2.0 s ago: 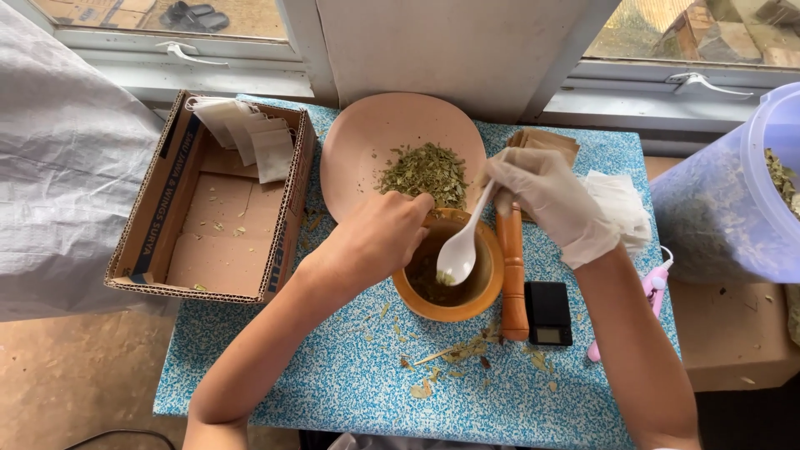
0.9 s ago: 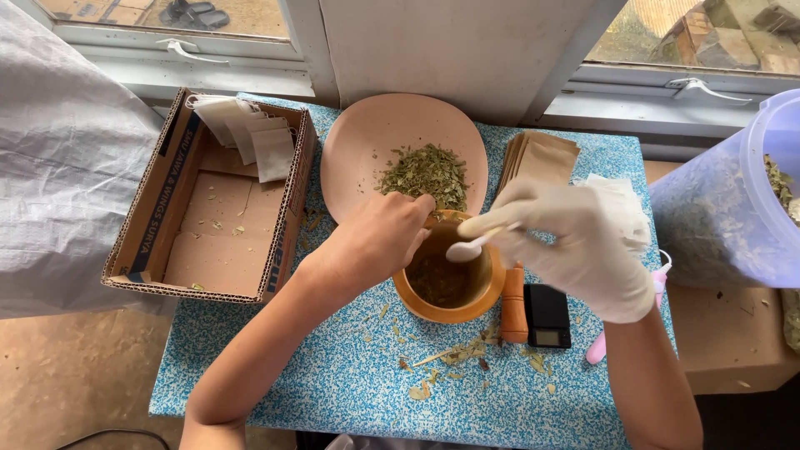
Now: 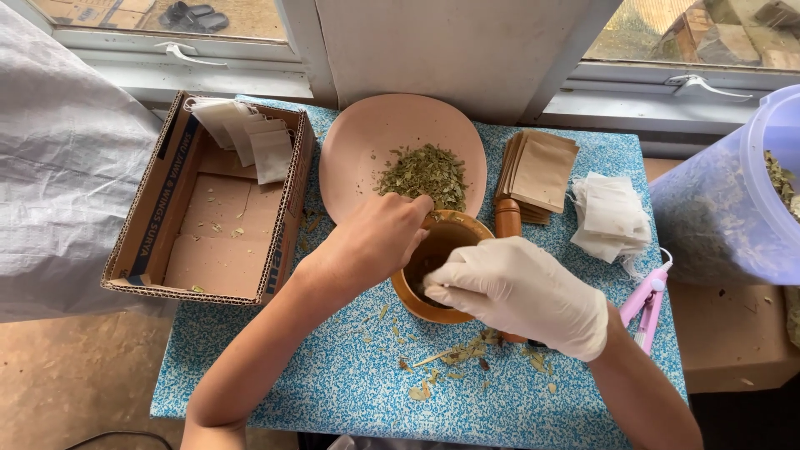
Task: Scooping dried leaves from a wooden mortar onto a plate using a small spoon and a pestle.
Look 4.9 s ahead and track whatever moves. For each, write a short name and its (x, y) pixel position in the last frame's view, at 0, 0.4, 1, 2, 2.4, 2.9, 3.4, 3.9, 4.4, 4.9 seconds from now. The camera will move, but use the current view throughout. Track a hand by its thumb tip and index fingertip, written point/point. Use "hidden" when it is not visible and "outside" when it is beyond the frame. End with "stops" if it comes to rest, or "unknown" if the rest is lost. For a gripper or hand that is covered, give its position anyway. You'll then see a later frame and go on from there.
small white plastic spoon: (440, 255) (427, 260) hidden (442, 248) (459, 231) (462, 150) (483, 195) (456, 237) (433, 275) (437, 275)
right hand: (439, 286)/(436, 294) (440, 268)/(440, 267) (441, 289)/(451, 298) (468, 187)/(459, 214) (499, 161)/(484, 182) (503, 139)/(482, 137) (551, 162)/(530, 168) (430, 256)/(433, 262) (453, 269)/(448, 275) (437, 268)/(444, 268)

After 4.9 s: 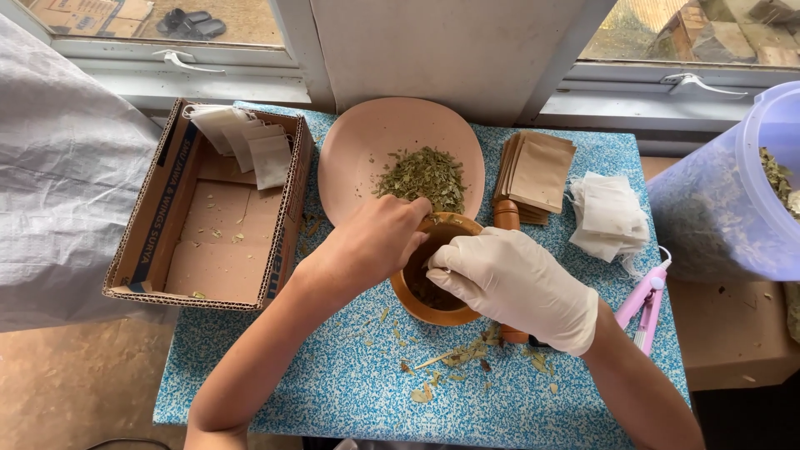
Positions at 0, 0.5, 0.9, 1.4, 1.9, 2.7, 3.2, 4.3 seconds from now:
small white plastic spoon: (436, 277) (440, 277) (444, 255) (478, 160) (476, 241) (433, 263) (450, 240) hidden
left hand: (421, 237)/(419, 219) (420, 239)/(417, 221) (419, 239)/(411, 232) (420, 235)/(413, 234) (426, 234)/(410, 241) (421, 234)/(416, 232) stops
right hand: (435, 270)/(442, 270) (437, 247)/(441, 272) (474, 185)/(462, 213) (526, 131)/(504, 143) (495, 209)/(489, 231) (444, 213)/(438, 243) (482, 170)/(470, 199) (449, 245)/(451, 261)

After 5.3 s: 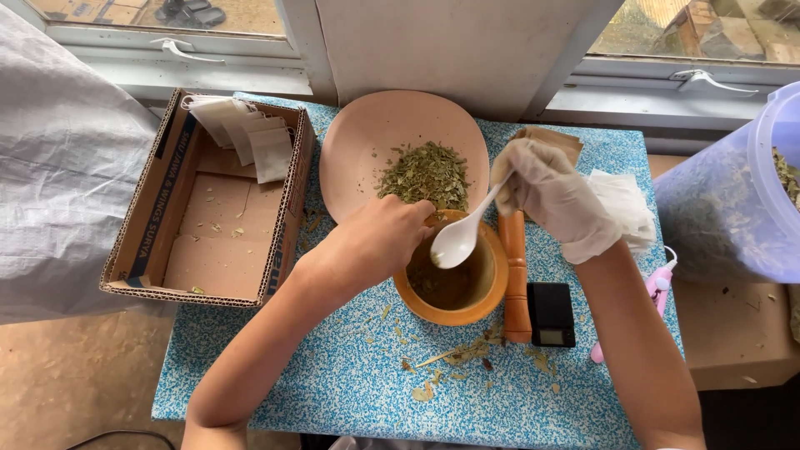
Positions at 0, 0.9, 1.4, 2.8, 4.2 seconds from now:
small white plastic spoon: (469, 226) (474, 261) (441, 255) stops
wooden mortar: (451, 267) (451, 267) (450, 268) (362, 296) (316, 291)
pink plate with dried leaves: (404, 162) (404, 162) (404, 162) (409, 178) (406, 183)
left hand: (425, 233)/(421, 228) (433, 231)/(417, 235) (429, 240)/(420, 219) (335, 276)/(342, 252) (275, 263)/(274, 239)
right hand: (516, 153)/(495, 181) (472, 237)/(472, 248) (489, 215)/(482, 206) (444, 281)/(443, 253) (499, 259)/(519, 213)

